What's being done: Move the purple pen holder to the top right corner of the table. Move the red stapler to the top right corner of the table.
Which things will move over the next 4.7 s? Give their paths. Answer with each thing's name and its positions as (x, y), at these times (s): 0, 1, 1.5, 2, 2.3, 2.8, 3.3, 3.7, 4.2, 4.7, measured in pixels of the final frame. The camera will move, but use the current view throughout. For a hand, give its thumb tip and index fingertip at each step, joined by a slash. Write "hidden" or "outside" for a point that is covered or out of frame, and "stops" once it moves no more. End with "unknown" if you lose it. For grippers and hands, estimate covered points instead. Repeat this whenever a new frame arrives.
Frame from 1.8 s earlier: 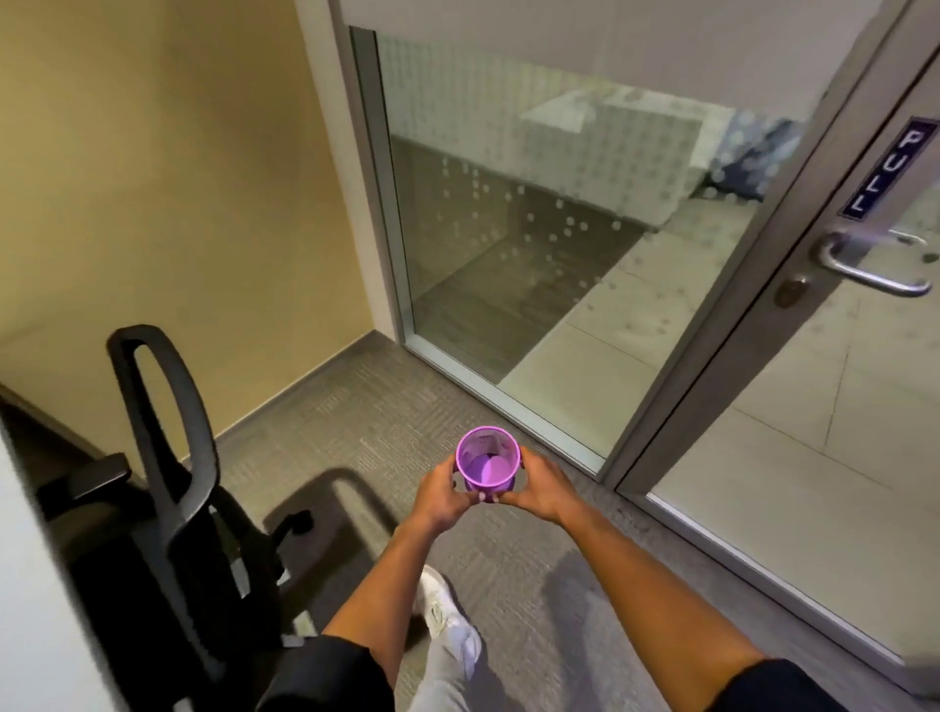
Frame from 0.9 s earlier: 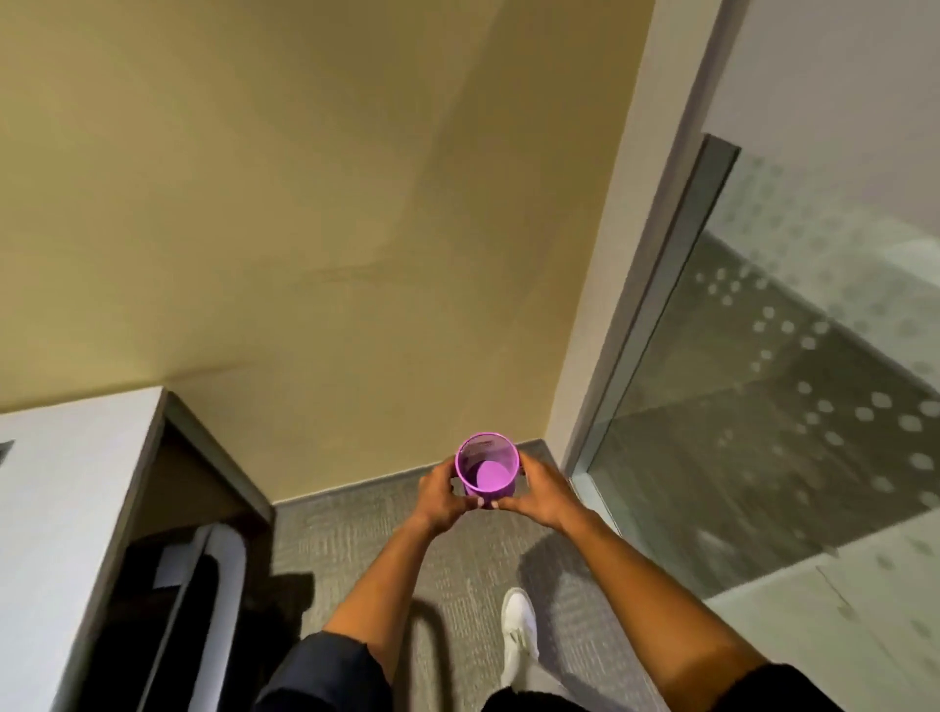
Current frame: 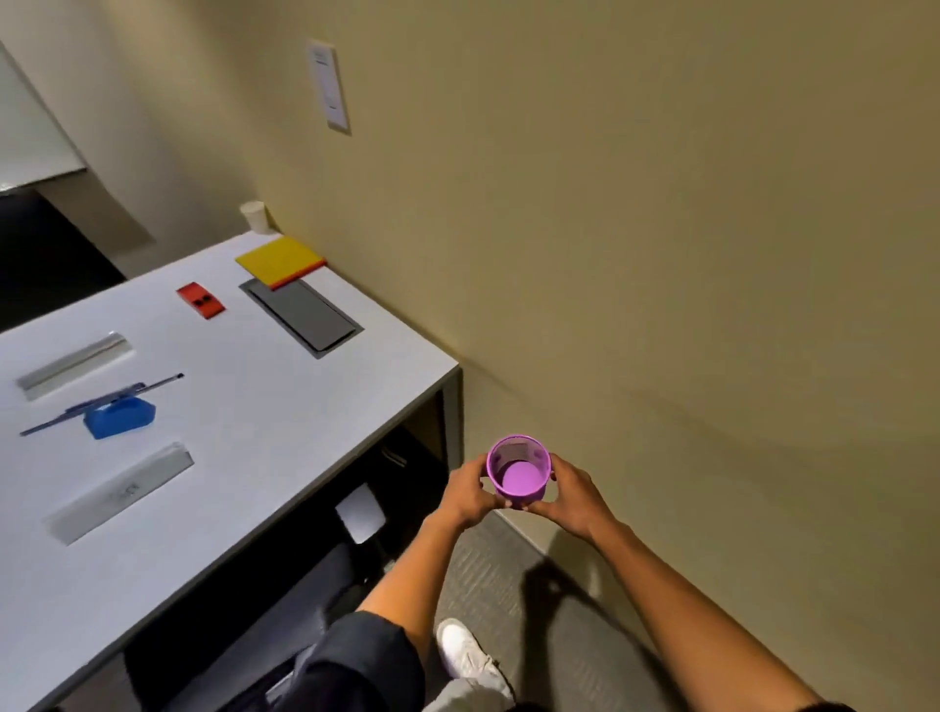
purple mesh pen holder: (519, 468) (309, 340) (300, 293) (316, 275) (321, 268) stops
left hand: (514, 510)/(504, 463) (317, 353)/(293, 341) (298, 300)/(288, 290) (314, 277)/(301, 271) (319, 270)/(306, 265) (321, 269)/(309, 263) (288, 276)/(259, 271) (232, 294)/(193, 299) (201, 299)/(162, 314) (180, 310)/(147, 323)
right hand: (518, 512)/(532, 456) (311, 354)/(309, 325) (297, 299)/(304, 280) (311, 283)/(320, 269) (312, 275)/(326, 261) (321, 276)/(333, 266) (297, 283)/(315, 269) (243, 290)/(254, 270) (208, 300)/(222, 281) (190, 305)/(202, 285)

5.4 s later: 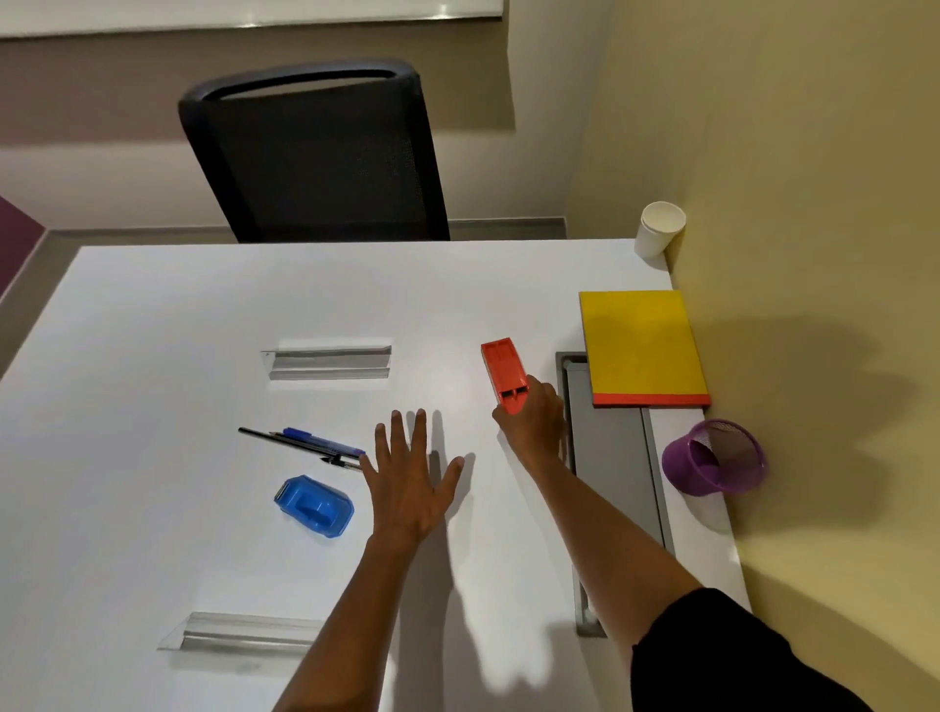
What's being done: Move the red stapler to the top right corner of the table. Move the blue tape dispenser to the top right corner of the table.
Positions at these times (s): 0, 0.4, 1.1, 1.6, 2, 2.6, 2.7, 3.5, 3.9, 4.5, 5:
red stapler: (507, 374) (552, 437) (708, 576) (718, 565) (722, 559) (724, 574) stops
blue tape dispenser: (314, 505) (314, 505) (314, 505) (314, 505) (314, 505) (314, 505) (314, 505) (314, 505) (314, 505) (322, 534) (466, 620)
left hand: (459, 455)/(418, 412) (512, 507)/(465, 440) (617, 648)/(564, 540) (589, 637)/(544, 540) (559, 628)/(517, 544) (540, 642)/(492, 552) (531, 659)/(478, 558) outside/(245, 630) (266, 674)/(215, 617) (276, 682)/(224, 625) (396, 699)/(338, 630)
right hand: (494, 407)/(520, 384) (538, 481)/(569, 451) (700, 634)/(722, 615) (708, 625)/(744, 598) (709, 620)/(754, 592) (646, 611)/(706, 564) (620, 609)/(674, 554) (359, 601)/(391, 522) (306, 566)/(331, 503) (327, 560)/(344, 534) (473, 636)/(482, 591)

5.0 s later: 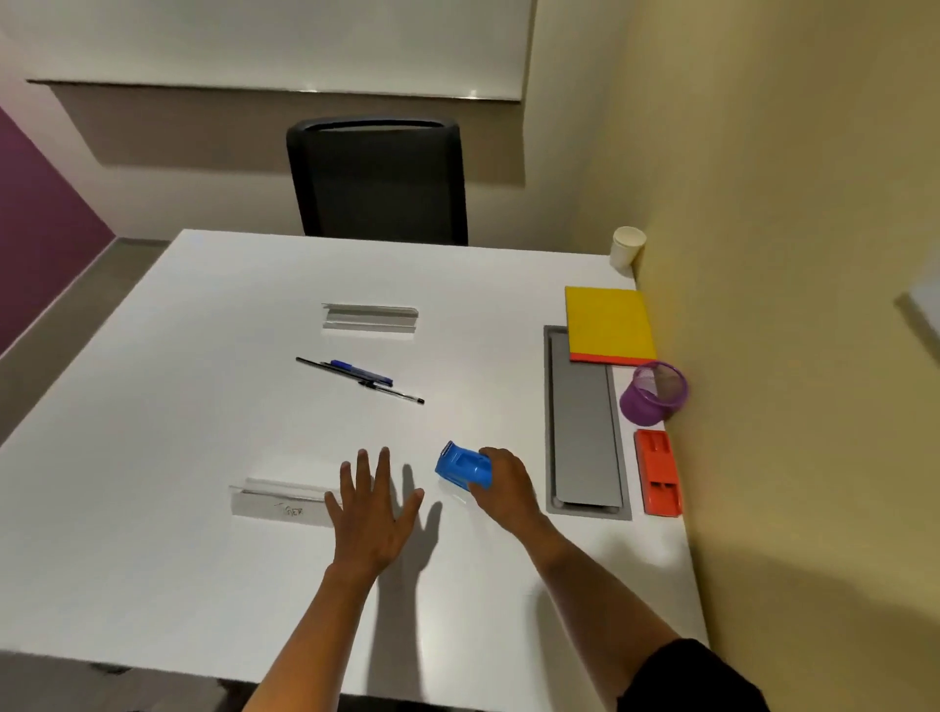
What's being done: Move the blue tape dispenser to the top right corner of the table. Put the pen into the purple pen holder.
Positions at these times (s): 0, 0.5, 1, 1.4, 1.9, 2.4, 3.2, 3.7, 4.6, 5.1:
blue tape dispenser: (466, 467) (597, 547) (635, 559) (640, 560) stops
black-capped ballpoint pen: (392, 392) (392, 392) (392, 392) (392, 392) (392, 392) (392, 392) (392, 392) (392, 392) (407, 399) (458, 386)
left hand: (417, 489)/(380, 447) (521, 522)/(488, 468) (537, 554)/(504, 492) (535, 549)/(500, 493) (523, 538)/(495, 486) (527, 529)/(497, 478) (416, 475)/(377, 439) (396, 461)/(359, 435) (381, 414)/(351, 406) (386, 382)/(356, 373)
right hand: (469, 486)/(478, 460) (613, 571)/(615, 529) (669, 587)/(656, 538) (675, 586)/(662, 537) (682, 590)/(665, 538) (664, 568)/(648, 505) (479, 454)/(493, 401) (423, 431)/(427, 395) (442, 408)/(426, 395) (478, 396)/(469, 388)

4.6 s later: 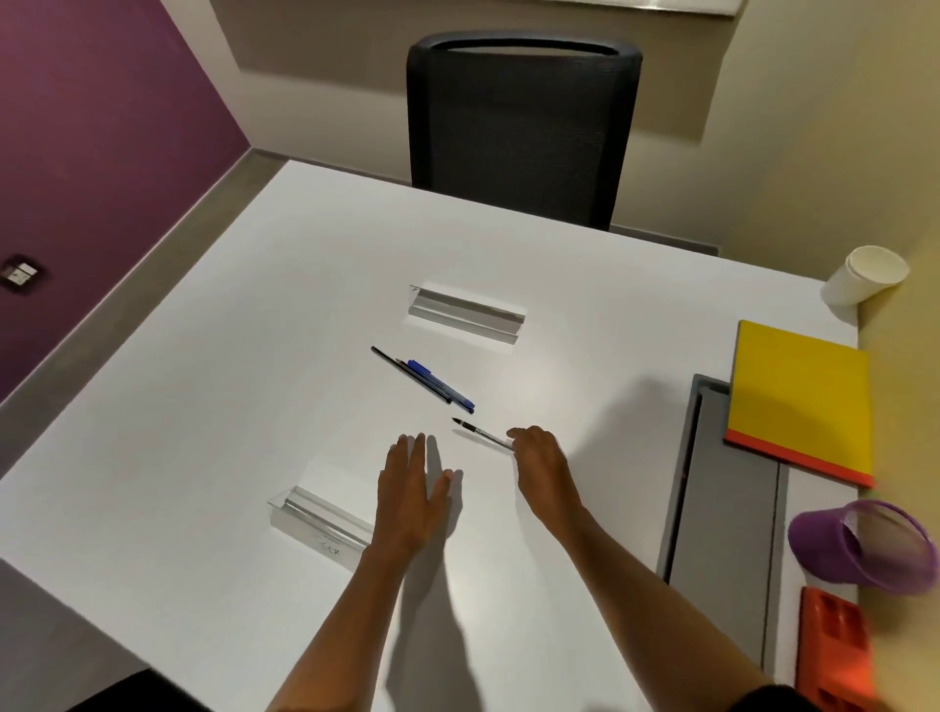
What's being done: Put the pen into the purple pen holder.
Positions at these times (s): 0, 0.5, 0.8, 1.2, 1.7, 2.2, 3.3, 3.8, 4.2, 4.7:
black-capped ballpoint pen: (486, 435) (555, 438) (559, 435) (545, 433) (557, 437) (635, 463) (929, 530) (880, 528) hidden hidden
black pencil: (407, 373) (407, 373) (409, 375) (404, 395) (414, 413) (532, 453) (857, 489) (879, 516) hidden hidden
left hand: (448, 471)/(417, 437) (465, 414)/(433, 389) (460, 417)/(432, 392) (436, 428)/(425, 427) (434, 468)/(428, 464) (545, 502)/(552, 502) (871, 522)/(881, 522) (884, 526)/(860, 469) (782, 515)/(728, 432) (553, 504)/(507, 444)
right hand: (527, 461)/(511, 440) (579, 464)/(570, 450) (581, 464)/(572, 448) (566, 465)/(558, 447) (572, 473)/(564, 456) (623, 505)/(628, 486) (929, 550)/(932, 531) (911, 551)/(935, 532) (782, 525)/(838, 496) (592, 492)/(625, 450)

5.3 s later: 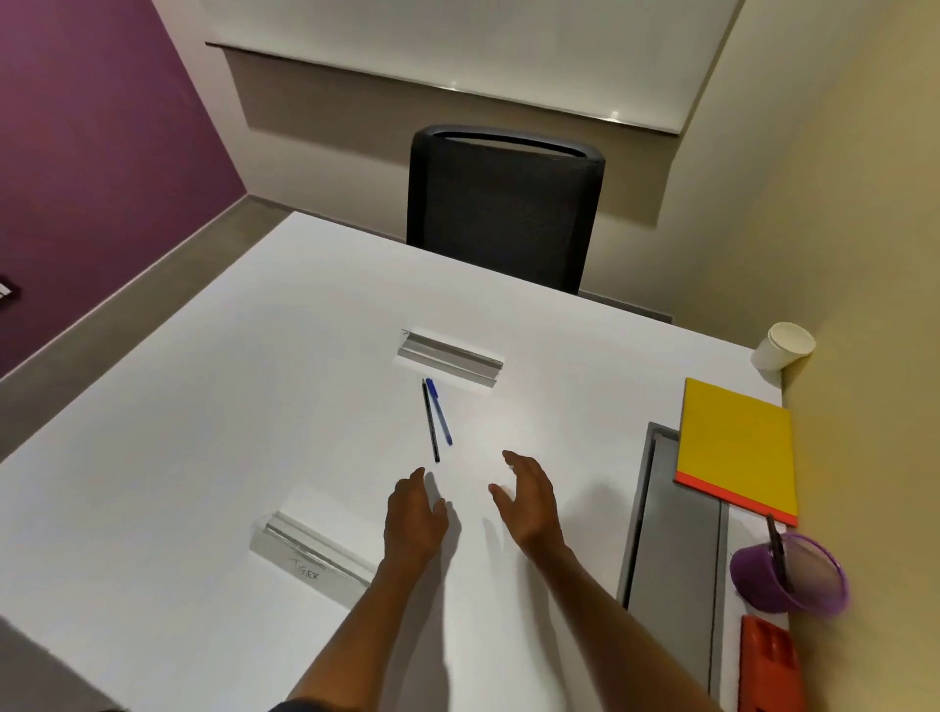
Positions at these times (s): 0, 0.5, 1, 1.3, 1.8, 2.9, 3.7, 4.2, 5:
black pencil: (430, 421) (430, 421) (428, 415) (432, 427) (453, 466) (658, 522) (768, 533) (791, 564) hidden
blue ballpoint pen: (439, 411) (439, 411) (441, 406) (444, 406) (476, 442) (755, 557) (842, 604) (802, 587) hidden
left hand: (443, 499)/(420, 473) (439, 469)/(427, 457) (433, 442)/(425, 442) (434, 458)/(426, 454) (454, 500)/(455, 505) (700, 580)/(689, 564) (792, 567)/(806, 559) (797, 582)/(789, 552) (770, 665)/(724, 572)
right hand: (494, 488)/(505, 457) (465, 458)/(469, 431) (456, 449)/(454, 429) (446, 434)/(451, 415) (489, 483)/(492, 477) (741, 577)/(744, 574) (852, 607)/(830, 594) (839, 609)/(831, 582) (771, 658)/(828, 625)

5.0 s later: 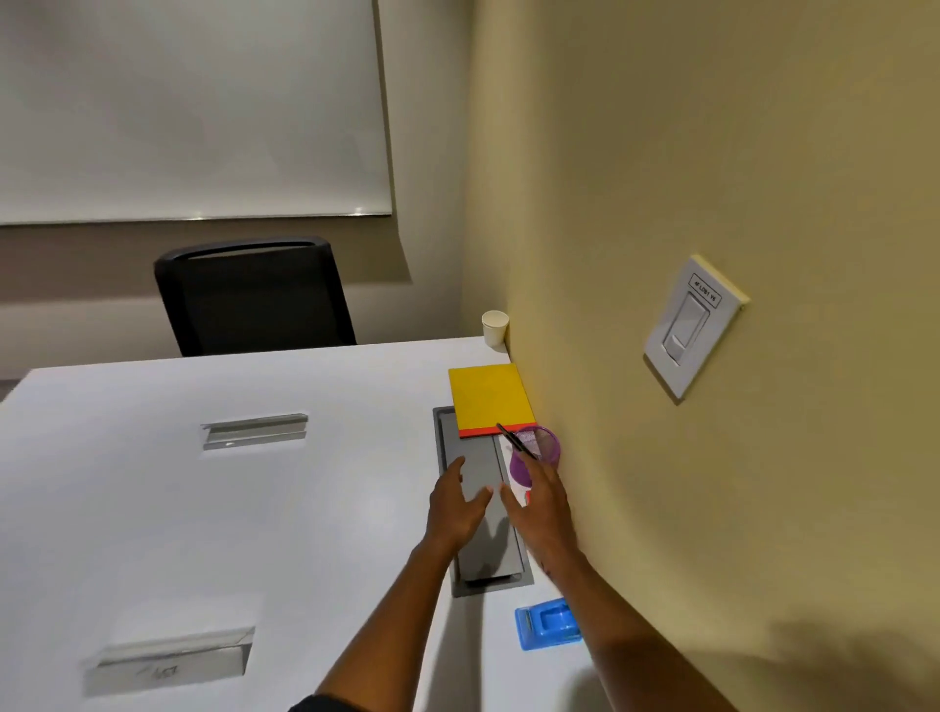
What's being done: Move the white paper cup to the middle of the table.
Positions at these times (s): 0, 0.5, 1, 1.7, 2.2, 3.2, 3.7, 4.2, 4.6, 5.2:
left hand: (492, 486)/(462, 455) (418, 583)/(379, 542) (223, 675)/(143, 645) unknown
right hand: (500, 486)/(521, 452) (426, 571)/(458, 510) (264, 638)/(289, 551) outside unknown

